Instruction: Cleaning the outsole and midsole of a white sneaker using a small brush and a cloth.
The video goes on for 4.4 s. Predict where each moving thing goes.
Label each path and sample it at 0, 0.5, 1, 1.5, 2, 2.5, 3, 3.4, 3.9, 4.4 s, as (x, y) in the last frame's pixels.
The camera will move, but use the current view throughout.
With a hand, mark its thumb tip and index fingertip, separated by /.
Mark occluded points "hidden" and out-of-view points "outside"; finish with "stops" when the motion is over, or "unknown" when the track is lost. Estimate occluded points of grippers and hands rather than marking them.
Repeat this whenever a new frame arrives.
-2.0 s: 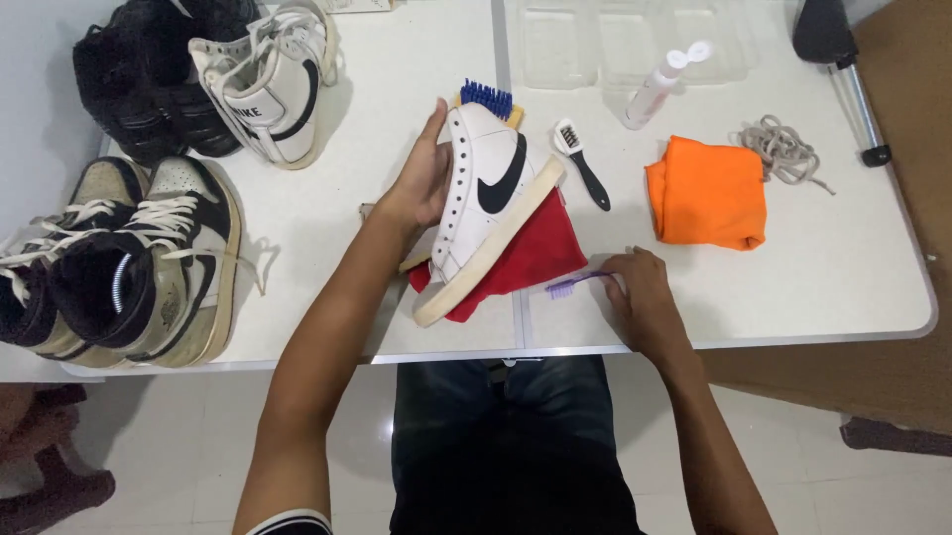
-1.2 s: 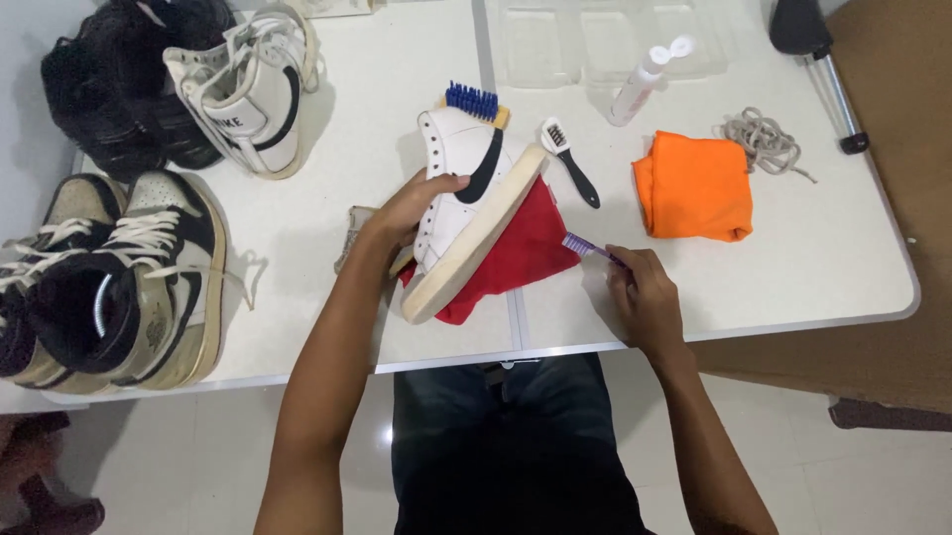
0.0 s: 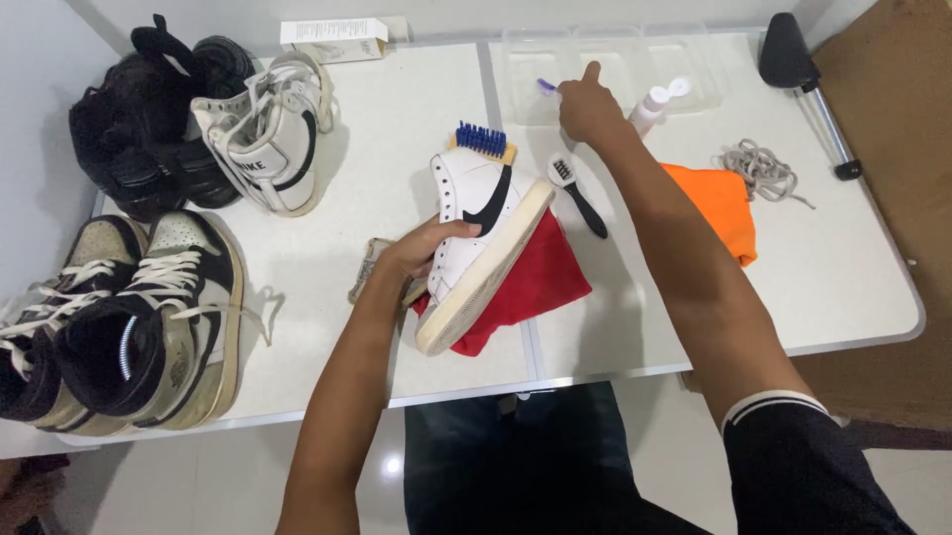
white Nike sneaker without laces: (482, 245) (479, 248) (455, 225) (453, 198) (452, 198) (449, 192) stops
purple toothbrush: (556, 91) (551, 86) (557, 87) (557, 89) (568, 115) (567, 168) (528, 208) (525, 209) (525, 228) (523, 205)
left hand: (481, 231)/(496, 222) (480, 233)/(495, 221) (438, 197)/(450, 199) (463, 201)/(460, 168) (472, 201)/(465, 179) (483, 199)/(458, 170) (477, 198)/(455, 172) (480, 197)/(462, 178) stops
right hand: (582, 112)/(574, 113) (576, 104)/(556, 89) (578, 112)/(563, 92) (575, 122)/(564, 87) (576, 121)/(564, 108) (572, 174)/(558, 159) (508, 222)/(518, 213) (493, 237)/(526, 219) (497, 249)/(532, 236) (492, 220)/(529, 213)

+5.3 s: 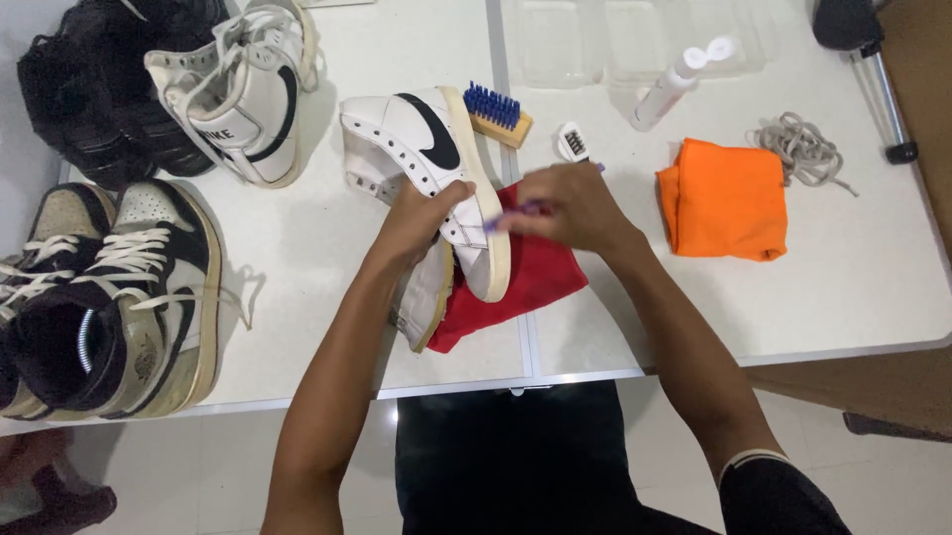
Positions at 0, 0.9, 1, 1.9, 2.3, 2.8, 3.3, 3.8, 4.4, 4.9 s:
purple toothbrush: (530, 210) (542, 213) (537, 211) (540, 224) (539, 218) (549, 205) (538, 226) (542, 200) (538, 205) (546, 201)
right hand: (494, 227)/(533, 219) (504, 227)/(554, 218) (491, 228)/(543, 216) (499, 251)/(547, 232) (497, 237)/(540, 220) (504, 224)/(552, 214) (497, 250)/(545, 235) (503, 218)/(553, 211) (494, 225)/(540, 217) (504, 219)/(556, 213)

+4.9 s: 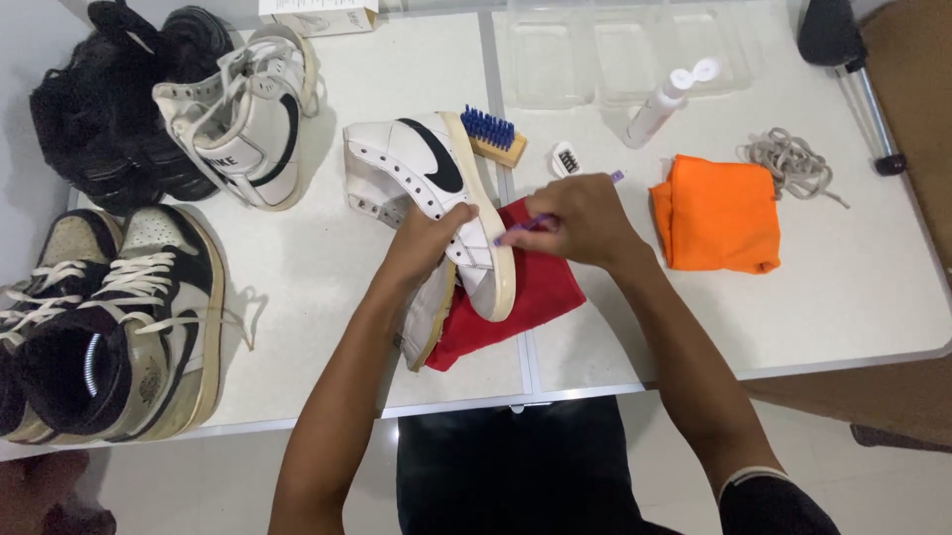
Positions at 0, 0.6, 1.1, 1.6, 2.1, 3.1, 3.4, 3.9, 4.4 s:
right hand: (500, 240)/(551, 233) (494, 240)/(547, 232) (508, 260)/(556, 242) (496, 263)/(544, 248) (504, 246)/(556, 235) (499, 234)/(549, 232) (494, 240)/(541, 235) (509, 260)/(559, 243) (494, 230)/(544, 229)

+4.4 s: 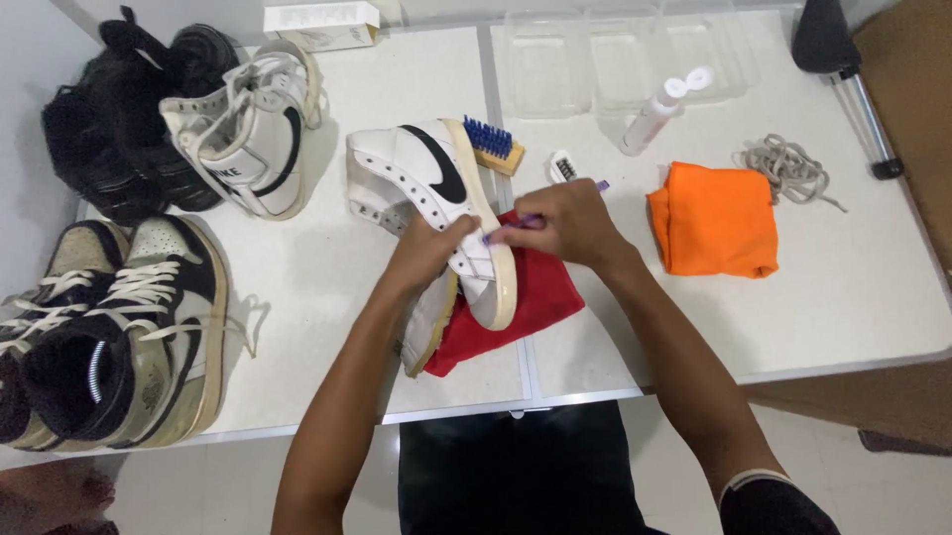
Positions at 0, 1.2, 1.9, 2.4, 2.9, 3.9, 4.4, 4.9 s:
purple toothbrush: (533, 220) (539, 236) (534, 219) (536, 237) (538, 218) (540, 240) (532, 265) (546, 252)
right hand: (490, 236)/(539, 235) (498, 257)/(546, 243) (492, 231)/(542, 233) (496, 251)/(547, 248) (498, 226)/(546, 231) (500, 259)/(548, 249) (498, 288)/(531, 275) (509, 268)/(541, 258)

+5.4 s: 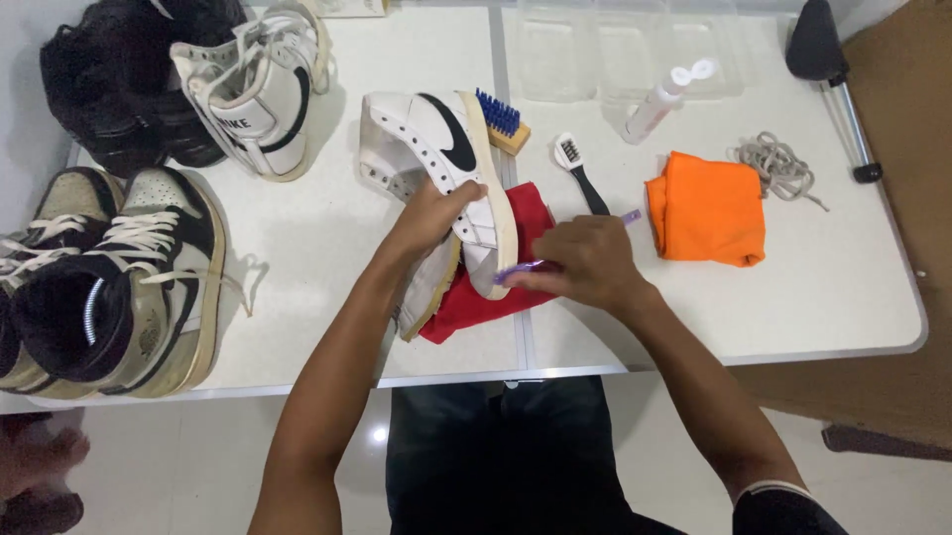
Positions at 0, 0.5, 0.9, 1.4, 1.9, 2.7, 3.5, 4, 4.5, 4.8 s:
white Nike sneaker without laces: (452, 178) (456, 179) (456, 179) (455, 181) (456, 177) (462, 178) (462, 180) (455, 170) (420, 145) (417, 141)
purple toothbrush: (544, 263) (539, 245) (543, 229) (554, 211) (562, 218) (556, 201) (552, 200) (569, 198) (619, 161) (603, 169)
left hand: (489, 190)/(473, 153) (490, 195)/(481, 158) (487, 193)/(481, 158) (491, 195)/(479, 160) (488, 192)/(479, 159) (495, 200)/(479, 166) (497, 206)/(483, 168) (489, 198)/(474, 156) (461, 162)/(434, 128) (463, 159)/(434, 128)
right hand: (510, 278)/(538, 267) (501, 260)/(529, 249) (506, 242)/(533, 235) (511, 216)/(544, 220) (519, 225)/(548, 229) (508, 207)/(549, 210) (508, 206)/(549, 211) (523, 201)/(562, 213) (619, 179)/(613, 161) (600, 176)/(592, 161)

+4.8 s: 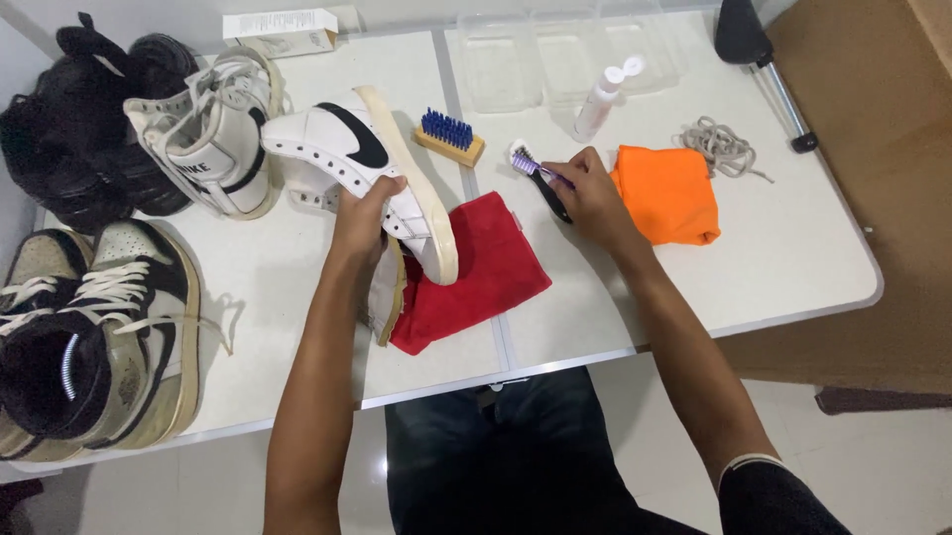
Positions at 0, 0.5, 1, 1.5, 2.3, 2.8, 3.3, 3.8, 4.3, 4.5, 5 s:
white Nike sneaker without laces: (372, 171) (363, 171) (379, 182) (395, 193) (390, 193) (373, 185) (377, 163) (461, 176) (452, 163) (435, 156) (415, 159)
purple toothbrush: (553, 175) (532, 191) (563, 201) (563, 201) (563, 201) (563, 201) (563, 201) (563, 201) (563, 201) (563, 201) (533, 185)
red cloth: (478, 270) (478, 270) (478, 257) (442, 202) (464, 253) (488, 309) (527, 284) stops
left hand: (416, 183)/(389, 157) (404, 184)/(378, 156) (418, 206)/(398, 164) (422, 199)/(423, 176) (425, 191)/(403, 178) (399, 172)/(376, 163) (423, 202)/(420, 175) (471, 243)/(478, 216) (465, 178)/(430, 143) (442, 150)/(362, 120) (411, 166)/(351, 180)
right hand: (555, 182)/(545, 169) (523, 193)/(515, 175) (517, 196)/(516, 203) (455, 225)/(446, 216) (461, 309)/(453, 304) (531, 310)/(528, 301) (572, 242)/(571, 217) (498, 274)/(512, 159) (433, 240)/(424, 210) (424, 229)/(422, 198) (527, 187)/(534, 161)

